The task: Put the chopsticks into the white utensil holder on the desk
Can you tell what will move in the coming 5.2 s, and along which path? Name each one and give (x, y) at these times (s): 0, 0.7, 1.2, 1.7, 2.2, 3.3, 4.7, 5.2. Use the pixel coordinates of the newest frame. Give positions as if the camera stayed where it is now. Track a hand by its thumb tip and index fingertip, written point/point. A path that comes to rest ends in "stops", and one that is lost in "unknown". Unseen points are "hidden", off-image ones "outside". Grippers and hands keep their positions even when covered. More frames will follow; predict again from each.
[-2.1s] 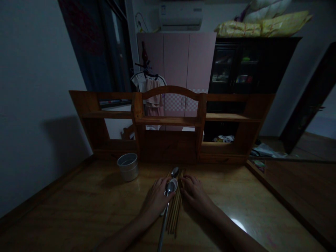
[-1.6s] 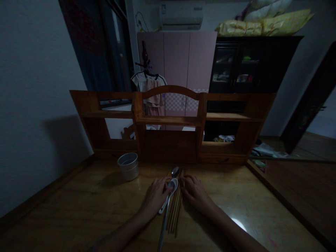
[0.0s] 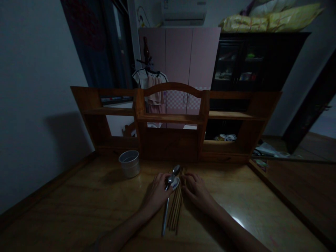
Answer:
white utensil holder: (130, 164) (130, 164) (130, 164) (130, 164) (130, 164) (198, 164) (200, 171) (200, 171)
long metal spoon: (167, 202) (167, 200) (167, 202) (165, 215) (164, 192) stops
left hand: (171, 185)/(172, 177) (169, 184)/(171, 175) (174, 183)/(174, 176) (175, 191)/(176, 178) (159, 160)/(140, 148) (206, 172)/(193, 155) (165, 171)/(166, 167) (165, 174)/(166, 169)
right hand: (185, 187)/(182, 178) (184, 188)/(182, 178) (182, 193)/(179, 184) (182, 192)/(179, 181) (187, 185)/(183, 176) (194, 179)/(208, 156) unknown

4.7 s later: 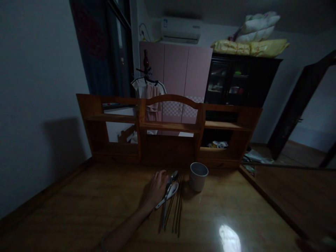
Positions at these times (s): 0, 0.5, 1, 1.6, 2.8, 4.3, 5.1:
long metal spoon: (165, 201) (165, 201) (164, 202) (166, 188) (161, 191) (160, 199) (160, 199)
white ceramic spoon: (169, 195) (169, 195) (169, 195) (169, 195) (172, 189) (182, 185) (182, 185)
bunch of wooden chopsticks: (178, 205) (178, 205) (178, 205) (178, 205) (182, 202) (199, 186) (200, 186)
wooden chopstick: hidden hidden hidden hidden hidden (178, 194) (181, 200)
left hand: (166, 176)/(167, 172) (166, 179)/(166, 174) (171, 182)/(173, 177) (178, 206)/(180, 197) (171, 202)/(172, 203) (199, 206)/(204, 210) (182, 187)/(186, 186)

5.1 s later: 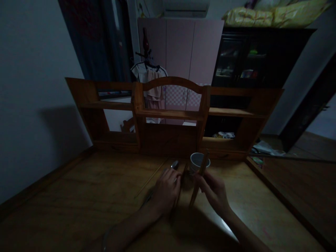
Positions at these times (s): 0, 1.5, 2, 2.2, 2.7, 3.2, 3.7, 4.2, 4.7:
bunch of wooden chopsticks: (199, 178) (203, 179) (198, 180) (198, 180) (199, 179) (197, 178) (197, 177) (199, 176) (203, 192)
wooden chopstick: (177, 193) (183, 168) (193, 178) (193, 178) (196, 178) (196, 178) (196, 177) (198, 176) (226, 166)
left hand: (180, 178)/(184, 177) (185, 179)/(186, 181) (193, 191)/(193, 189) (194, 192)/(193, 192) (194, 193)/(195, 191) (196, 200)/(198, 195) (196, 203)/(198, 198) (196, 202)/(199, 200) (196, 234)/(193, 229)
right hand: (198, 178)/(195, 178) (203, 171)/(203, 179) (198, 181)/(194, 177) (198, 180)/(194, 178) (199, 180)/(195, 176) (197, 182)/(192, 176) (197, 182)/(192, 176) (198, 179)/(194, 175) (233, 156)/(228, 154)

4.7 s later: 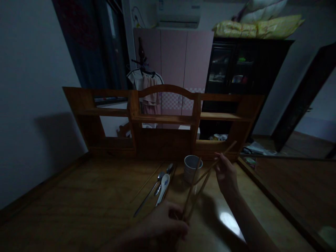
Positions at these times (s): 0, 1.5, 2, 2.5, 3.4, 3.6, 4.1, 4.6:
bunch of wooden chopsticks: (195, 193) (163, 174) (187, 167) (200, 142) (194, 151) stops
wooden chopstick: (213, 166) (162, 217) stops
left hand: (187, 231)/(185, 227) (162, 187)/(164, 191) (184, 177)/(189, 180) (185, 184)/(188, 174) (184, 182)/(188, 178) (184, 183)/(188, 179) (186, 186)/(192, 171) (190, 188)/(194, 170)

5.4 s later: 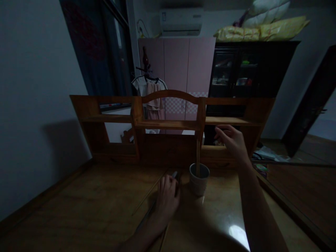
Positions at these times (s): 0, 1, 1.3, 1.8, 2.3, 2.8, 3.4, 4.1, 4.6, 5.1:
wooden chopstick: (164, 237) (180, 209) (184, 209) (197, 176) (201, 174) (202, 170) (190, 186) (186, 185) stops
wooden chopstick: (147, 195) (147, 195) (147, 195) (159, 171) (156, 174) (157, 161) (184, 182) (184, 186) stops
left hand: (176, 189)/(177, 184) (185, 190)/(183, 186) (181, 186)/(181, 189) (160, 177)/(160, 175) (156, 177)/(157, 177) (159, 162)/(159, 158) (185, 182)/(185, 178) (188, 191)/(189, 190) (187, 191)/(191, 194) (190, 193)/(192, 194)
right hand: (217, 129)/(216, 128) (187, 169)/(194, 175) (181, 172)/(184, 176) (207, 135)/(206, 139) (210, 132)/(210, 136) (205, 136)/(205, 140) (190, 163)/(191, 164) (188, 163)/(186, 163) (189, 167)/(181, 162) (191, 167)/(181, 161)

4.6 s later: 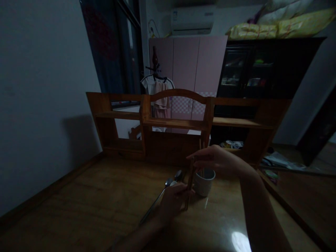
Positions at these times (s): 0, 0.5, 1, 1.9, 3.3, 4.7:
right hand: (195, 165)/(187, 160) (197, 166)/(187, 159) (191, 165)/(182, 158) (187, 164)/(186, 164) (188, 162)/(194, 169) (188, 164)/(193, 170)

